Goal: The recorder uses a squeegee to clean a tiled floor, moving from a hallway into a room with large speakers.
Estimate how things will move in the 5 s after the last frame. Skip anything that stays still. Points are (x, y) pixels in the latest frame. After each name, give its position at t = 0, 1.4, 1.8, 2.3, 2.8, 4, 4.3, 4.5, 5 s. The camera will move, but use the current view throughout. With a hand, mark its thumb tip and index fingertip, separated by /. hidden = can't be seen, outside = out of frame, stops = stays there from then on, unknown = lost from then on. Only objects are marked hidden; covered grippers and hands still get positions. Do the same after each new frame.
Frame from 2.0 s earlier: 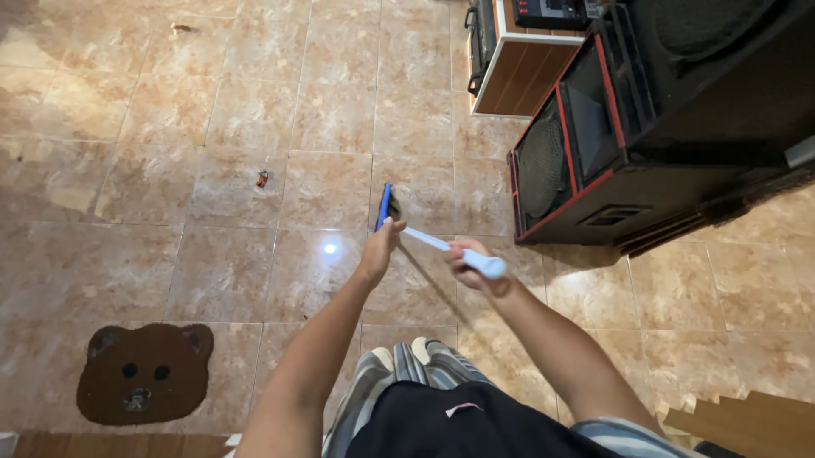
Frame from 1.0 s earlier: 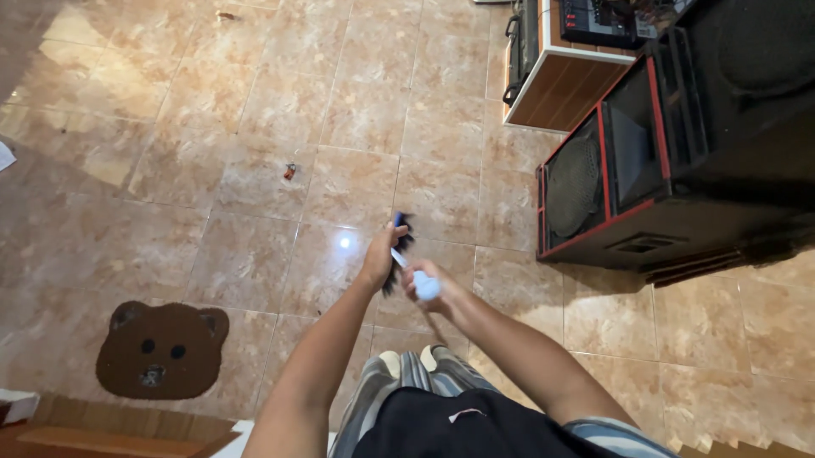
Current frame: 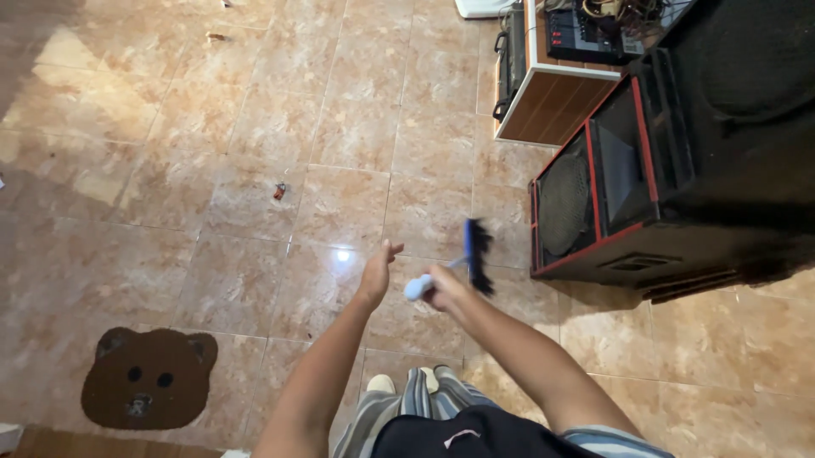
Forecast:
blue broom with black bristles and pale handle: (456, 266) (420, 220) (477, 212) (507, 238) (432, 206) (429, 199) (485, 213) (506, 231) (433, 196)
left hand: (386, 244)/(402, 245) (394, 212)/(410, 216) (424, 202)/(438, 208) (428, 199)/(442, 205) (398, 200)/(414, 204) (403, 186)/(419, 190) (406, 183)/(419, 187) (410, 183)/(424, 186) (402, 146)/(420, 146)
right hand: (422, 272)/(421, 270) (412, 227)/(412, 229) (494, 214)/(496, 217) (485, 236)/(485, 237) (456, 206)/(459, 210) (452, 193)/(454, 196) (487, 200)/(490, 203) (496, 204)/(492, 206) (437, 174)/(437, 178)

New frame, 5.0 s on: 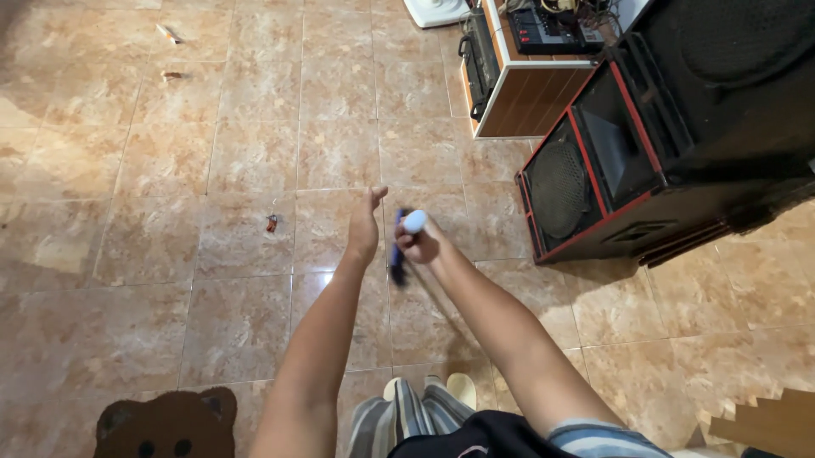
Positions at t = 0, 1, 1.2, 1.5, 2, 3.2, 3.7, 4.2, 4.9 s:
blue broom with black bristles and pale handle: (405, 237) (442, 228) (405, 216) (424, 221) (426, 259) (499, 254) (414, 242) (456, 220) (431, 220)
left hand: (365, 193)/(385, 188) (376, 195)/(397, 192) (367, 193)/(387, 189) (364, 196)/(385, 193) (360, 199)/(382, 196) (382, 201)/(401, 200) (372, 202)/(392, 199) (405, 188)/(422, 190) (393, 180)/(409, 181)
right hand: (407, 212)/(407, 217) (423, 216)/(420, 223) (411, 205)/(417, 209) (446, 207)/(452, 210) (405, 246)/(403, 250) (490, 238)/(489, 242) (399, 235)/(401, 242) (476, 214)/(481, 218) (416, 208)/(416, 222)

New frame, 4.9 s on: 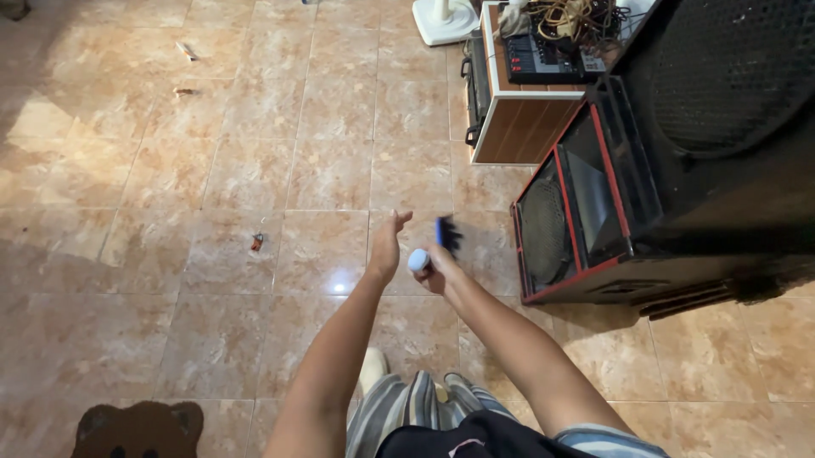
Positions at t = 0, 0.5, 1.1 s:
blue broom with black bristles and pale handle: (433, 252) (454, 224) (462, 216)
left hand: (391, 214)/(410, 213) (394, 191)/(413, 193) (404, 170)/(422, 175)
right hand: (418, 239)/(417, 253) (464, 218)/(467, 222) (441, 204)/(437, 210)

